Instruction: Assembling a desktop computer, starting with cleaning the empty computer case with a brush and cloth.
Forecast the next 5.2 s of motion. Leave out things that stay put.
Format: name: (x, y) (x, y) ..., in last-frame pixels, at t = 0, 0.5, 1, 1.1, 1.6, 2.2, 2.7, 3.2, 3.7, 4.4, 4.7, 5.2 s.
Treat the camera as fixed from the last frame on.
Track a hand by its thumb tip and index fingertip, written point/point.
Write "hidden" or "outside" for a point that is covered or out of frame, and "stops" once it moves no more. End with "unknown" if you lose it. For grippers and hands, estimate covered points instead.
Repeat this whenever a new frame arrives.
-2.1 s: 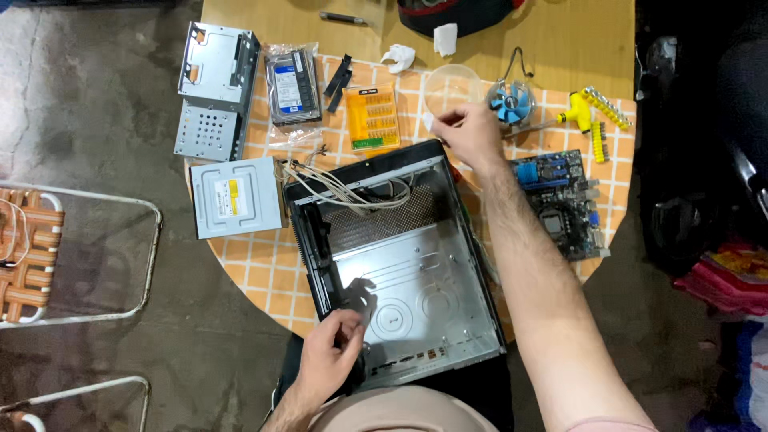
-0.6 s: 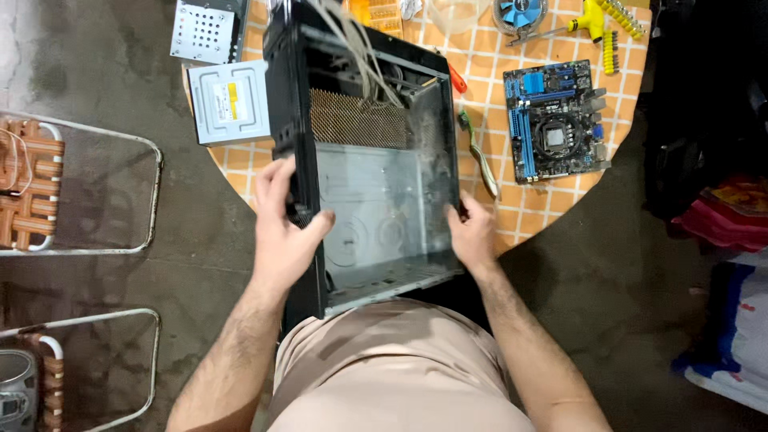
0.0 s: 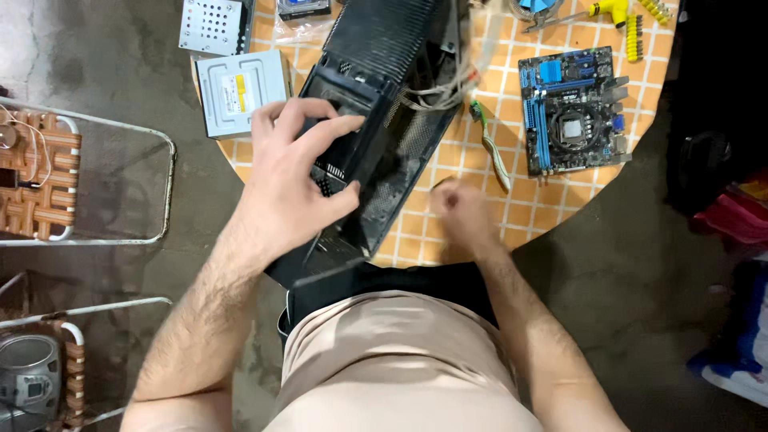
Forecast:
black computer case: (366, 126) (359, 129) (325, 137) (324, 138) (338, 126) (365, 129) (362, 127) (360, 125) (359, 126) (366, 132) (374, 129) (400, 122)
green and white toothbrush: (491, 146) (491, 146) (501, 161) (466, 186) (489, 60) (519, 119) (349, 199) (470, 223) (459, 209) (461, 230) (410, 223) (390, 196)
left hand: (350, 183)/(361, 125) (315, 230)/(301, 137) (269, 240)/(213, 196) (273, 239)/(197, 197) (270, 252)/(181, 175) (297, 193)/(261, 161) (293, 188)/(263, 156) (291, 190)/(264, 158) (292, 192)/(269, 162) (293, 193)/(259, 161) (299, 199)/(260, 164) (300, 198)/(260, 160)
right hand: (435, 198)/(433, 198) (487, 165)/(493, 157) (498, 190)/(498, 186) (473, 202)/(473, 197) (451, 82)/(494, 54) (476, 129)/(500, 119) (370, 221)/(375, 213) (504, 239)/(501, 240) (465, 225)/(480, 225) (463, 238)/(482, 227) (430, 232)/(433, 223) (403, 192)/(406, 195)

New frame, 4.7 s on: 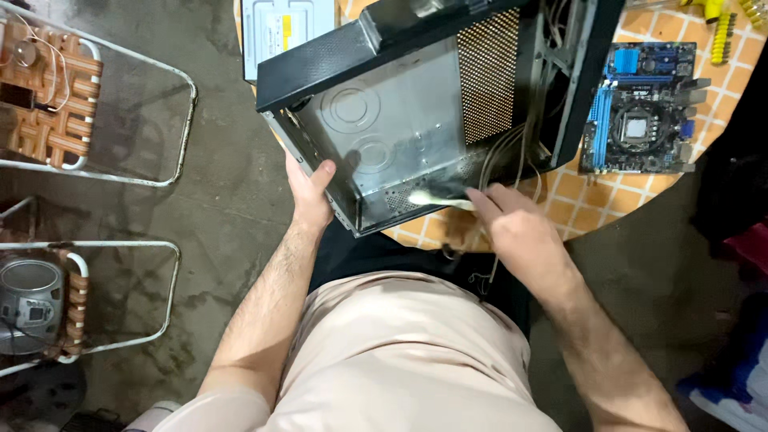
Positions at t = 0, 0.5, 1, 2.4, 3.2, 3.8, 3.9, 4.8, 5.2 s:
black computer case: (432, 96) (458, 92) (455, 92) (467, 92) (473, 91) (473, 96) stops
green and white toothbrush: (454, 203) (435, 172) (431, 170) (422, 185) (416, 186) (404, 180) (413, 177) (444, 168) (451, 168)
left hand: (342, 160)/(304, 116) (340, 159)/(303, 112) (341, 162)/(302, 120) (347, 164)/(311, 120) (349, 166)/(311, 124) (350, 164)/(315, 119) (351, 164)/(316, 120) (348, 167)/(318, 125) (350, 167)/(320, 132)
right hand: (472, 216)/(477, 206) (449, 170)/(451, 173) (445, 174)/(453, 176) (444, 207)/(436, 191) (429, 207)/(425, 195) (425, 204)/(414, 186) (429, 202)/(419, 186) (468, 176)/(469, 175) (464, 182)/(459, 175)

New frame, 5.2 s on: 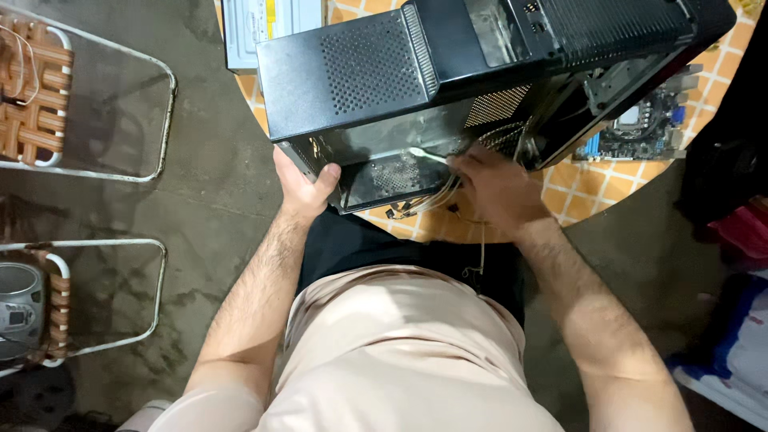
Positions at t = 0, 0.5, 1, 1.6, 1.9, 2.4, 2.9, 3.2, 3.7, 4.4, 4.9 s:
green and white toothbrush: (442, 158) (436, 149) (435, 149) (445, 163) (437, 169) (427, 148) (413, 157) (407, 166) (409, 169) (405, 166) (361, 188)
left hand: (338, 159)/(305, 124) (343, 160)/(305, 116) (340, 163)/(299, 116) (338, 164)/(299, 118) (340, 164)/(300, 115) (339, 163)/(293, 115) (340, 163)/(297, 114) (335, 170)/(298, 118) (326, 168)/(295, 92) (329, 173)/(303, 105) (332, 173)/(301, 106)
right hand: (455, 173)/(450, 165) (452, 154)/(454, 154) (455, 161)/(449, 162) (461, 171)/(454, 167) (457, 178)/(450, 170) (448, 161)/(446, 164) (428, 162)/(427, 161) (422, 168)/(421, 169) (428, 166)/(424, 168) (426, 176)/(429, 182) (382, 198)/(374, 192)

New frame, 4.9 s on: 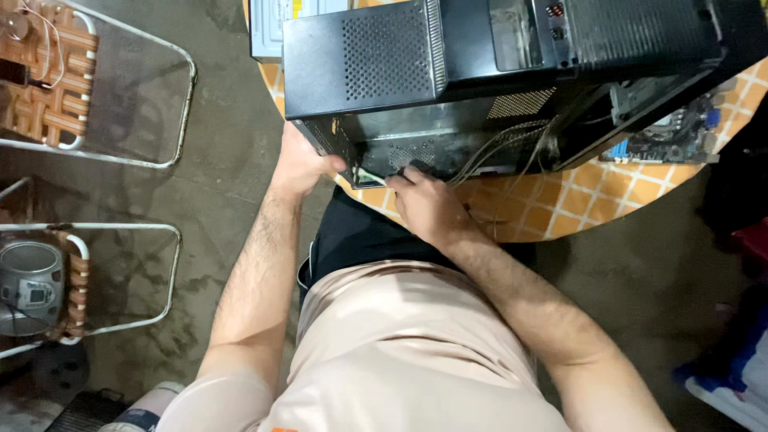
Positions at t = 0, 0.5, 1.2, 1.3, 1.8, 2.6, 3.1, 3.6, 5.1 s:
black computer case: (498, 76) (498, 69) (489, 63) (487, 69) (488, 76) (487, 73) (488, 75) (490, 71) (488, 64)
green and white toothbrush: (382, 180) (393, 156) (454, 139) (443, 154) (442, 148) (475, 147) (450, 168) (444, 138) (454, 152)
left hand: (355, 163)/(326, 94) (354, 163)/(326, 92) (358, 166)/(338, 108) (358, 168)/(339, 112) (359, 170)/(340, 113) (359, 167)/(342, 114) (358, 169)/(341, 116) (359, 168)/(337, 115) (357, 162)/(339, 106)
right hand: (402, 191)/(394, 185) (412, 177)/(402, 166) (478, 151)/(463, 138) (476, 158)/(464, 149) (461, 160)/(456, 159) (493, 165)/(489, 163) (471, 183)/(460, 167) (463, 155)/(455, 151) (471, 167)/(463, 169)

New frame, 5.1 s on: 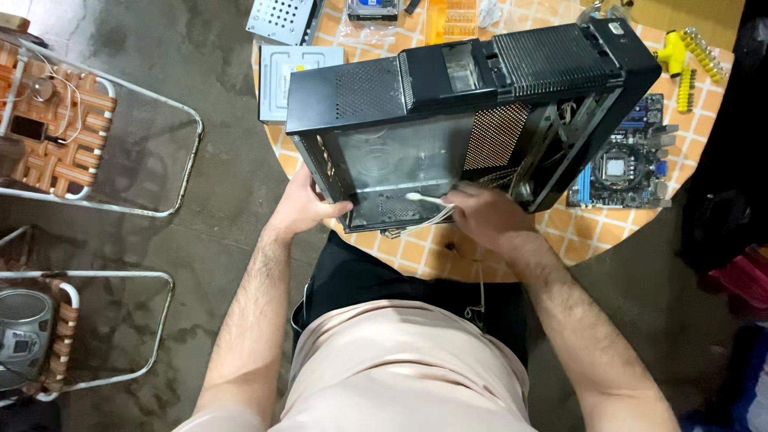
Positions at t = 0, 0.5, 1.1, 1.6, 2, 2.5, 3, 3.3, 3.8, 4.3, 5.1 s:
black computer case: (462, 127) (461, 129) (443, 129) (432, 156) (440, 177) (438, 165) stops
green and white toothbrush: (437, 200) (440, 219) (539, 230) (584, 223) (572, 240) (571, 213) (526, 79) (519, 66) stops
bundle of white cables: (438, 217) (438, 217) (438, 217) (438, 217) (438, 217) (438, 217) (438, 217) (484, 241) (463, 223) (435, 224) (534, 289)
left hand: (350, 209)/(334, 161) (348, 210)/(333, 165) (345, 202)/(332, 167) (344, 193)/(337, 177) (346, 186)/(345, 180) (343, 158)/(317, 144) (500, 293)/(468, 245) (471, 269)/(479, 231) (432, 220)/(439, 202) (425, 231)/(409, 238) (551, 344)/(529, 347)
right hand: (453, 213)/(446, 215) (457, 230)/(457, 228) (532, 252)/(532, 253) (532, 219)/(562, 232) (531, 244)/(555, 257) (553, 224)/(556, 231) (543, 84)/(537, 68) (562, 160)/(572, 156) (480, 286)/(474, 280) (467, 238)/(457, 214) (527, 281)/(539, 254)

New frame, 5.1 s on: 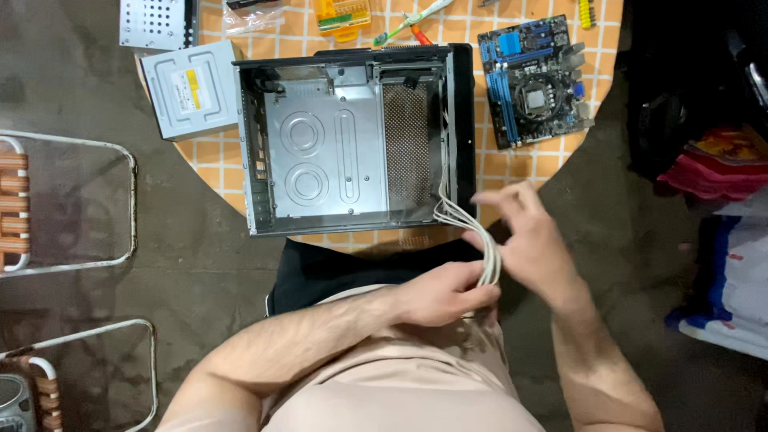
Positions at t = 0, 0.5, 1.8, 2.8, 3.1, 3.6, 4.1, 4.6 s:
black computer case: (356, 140) (356, 140) (361, 146) (387, 143) (384, 145) (374, 157) stops
bundle of white cables: (480, 240) (485, 221) (468, 248) stops
metal I/O shield plate: hidden hidden hidden (360, 183) (366, 192) (348, 158) (349, 130) (312, 43)
left hand: (501, 290)/(484, 297) (498, 291)/(490, 262) (268, 169)/(258, 162) (335, 191)/(328, 170) (348, 208)/(343, 182) (343, 184)/(343, 181) (312, 139)/(301, 126) (354, 180)/(350, 168)
right hand: (471, 234)/(476, 205) (504, 238)/(494, 226) (431, 140)/(470, 122) (461, 146)/(497, 105) (452, 146)/(493, 114) (452, 153)/(476, 135) (385, 116)/(380, 105) (331, 31)/(341, 18)

